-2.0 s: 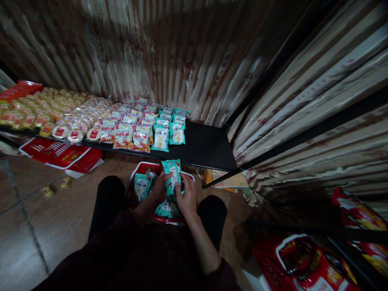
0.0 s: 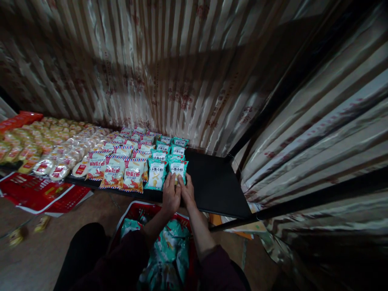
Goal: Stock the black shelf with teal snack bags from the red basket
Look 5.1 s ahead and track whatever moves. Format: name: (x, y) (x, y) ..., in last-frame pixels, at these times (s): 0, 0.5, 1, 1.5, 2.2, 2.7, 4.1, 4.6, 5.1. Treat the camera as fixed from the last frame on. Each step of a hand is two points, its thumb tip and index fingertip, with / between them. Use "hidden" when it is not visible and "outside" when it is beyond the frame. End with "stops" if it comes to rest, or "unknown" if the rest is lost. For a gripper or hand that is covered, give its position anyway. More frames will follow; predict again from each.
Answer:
left hand: (177, 185)/(175, 174) (178, 184)/(176, 174) (178, 183)/(177, 174) (180, 185)/(176, 174) (176, 209)/(177, 195) (163, 245)/(163, 235) unknown
right hand: (180, 177)/(182, 173) (180, 176)/(183, 175) (179, 175)/(184, 171) (178, 176)/(183, 170) (179, 193)/(186, 183) (169, 240)/(169, 228) (177, 244)/(176, 237) (179, 241)/(177, 234) (178, 245)/(180, 233)

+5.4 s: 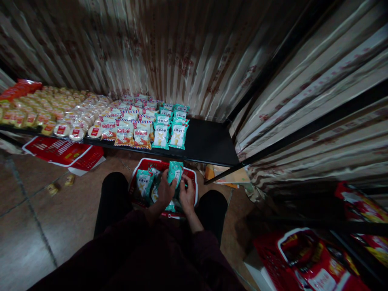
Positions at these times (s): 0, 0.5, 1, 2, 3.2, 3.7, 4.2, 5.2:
teal snack bag: (175, 175) (180, 175) (180, 176) (184, 172) (198, 158) (201, 147) (201, 142) (201, 127)
left hand: (174, 179)/(169, 170) (175, 182)/(178, 176) (176, 176)/(177, 174) (179, 168)/(180, 171) (193, 165)/(190, 157) (195, 152)/(194, 146) (196, 151)/(195, 142) (199, 140)/(197, 131)
right hand: (183, 180)/(182, 176) (178, 182)/(181, 175) (183, 181)/(185, 174) (190, 174)/(187, 170) unknown

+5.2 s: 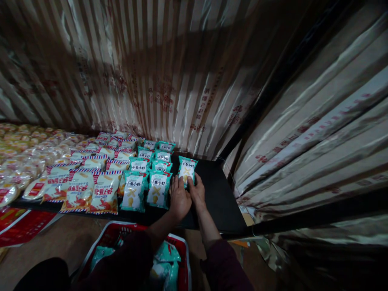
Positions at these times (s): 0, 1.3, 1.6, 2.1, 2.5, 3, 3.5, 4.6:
teal snack bag: (187, 171) (182, 155) stops
teal snack bag: (102, 256) (102, 256) (102, 256) (102, 256) (102, 256) (102, 256) (102, 256) (131, 247)
left hand: (184, 193)/(181, 178) (185, 167)/(181, 163) (185, 165)/(180, 163) (188, 171)/(188, 170) (189, 192)/(191, 191) (171, 253)/(179, 238) outside/(137, 277) (114, 290)/(118, 265)
right hand: (190, 177)/(193, 173) (186, 159)/(187, 157) (185, 160)/(186, 157) (189, 166)/(190, 162) (191, 184)/(187, 180) (176, 225)/(170, 218) (137, 271)/(130, 269) (130, 271)/(130, 268)

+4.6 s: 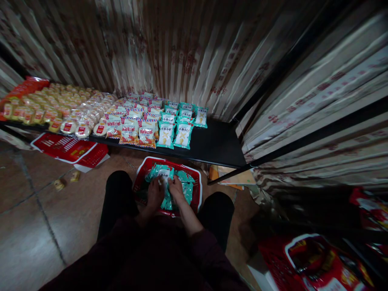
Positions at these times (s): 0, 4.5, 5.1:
teal snack bag: (162, 175) (208, 153) (210, 140)
left hand: (160, 185)/(160, 177) (201, 159)/(197, 154) (202, 148)/(198, 142)

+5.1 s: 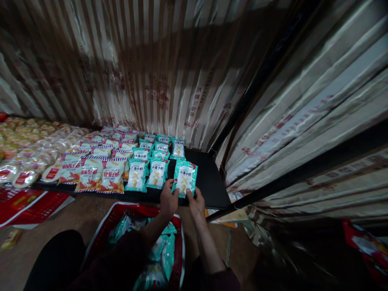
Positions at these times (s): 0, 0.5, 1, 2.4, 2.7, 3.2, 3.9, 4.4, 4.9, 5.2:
teal snack bag: (185, 178) (185, 169) (185, 162) (178, 154) (178, 154) (179, 154) (177, 157) stops
left hand: (176, 189)/(173, 181) (177, 180)/(176, 172) (180, 173)/(178, 163) (181, 162)/(177, 159) (181, 162)/(177, 159) (181, 163)/(178, 159) (183, 176)/(182, 173) (176, 209)/(179, 201) (153, 234)/(153, 224) (127, 229)/(124, 217)
right hand: (188, 189)/(188, 185) (189, 178)/(190, 175) (188, 170)/(189, 167) (182, 163)/(184, 161) (182, 162)/(184, 159) (182, 163)/(186, 159) (185, 175)/(186, 169) (179, 207)/(177, 195) (160, 236)/(156, 225) (145, 247)/(140, 238)

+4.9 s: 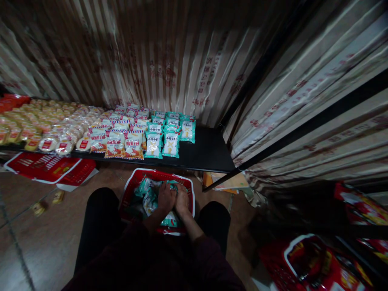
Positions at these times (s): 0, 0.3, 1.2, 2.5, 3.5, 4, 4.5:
teal snack bag: (147, 192) (152, 189) (151, 185) (172, 181) (175, 180) (168, 184) (174, 183)
left hand: (171, 190)/(170, 184) (150, 187)/(146, 179) (142, 180)/(144, 176) (168, 174)/(166, 175) (173, 186)/(172, 177) (172, 183)/(170, 180) (173, 187)/(174, 182)
right hand: (176, 192)/(172, 185) (165, 199)/(160, 194) (152, 204)/(148, 199) (179, 187)/(178, 182) (174, 189)/(176, 180) (176, 192)/(176, 181) (179, 189)/(183, 179)

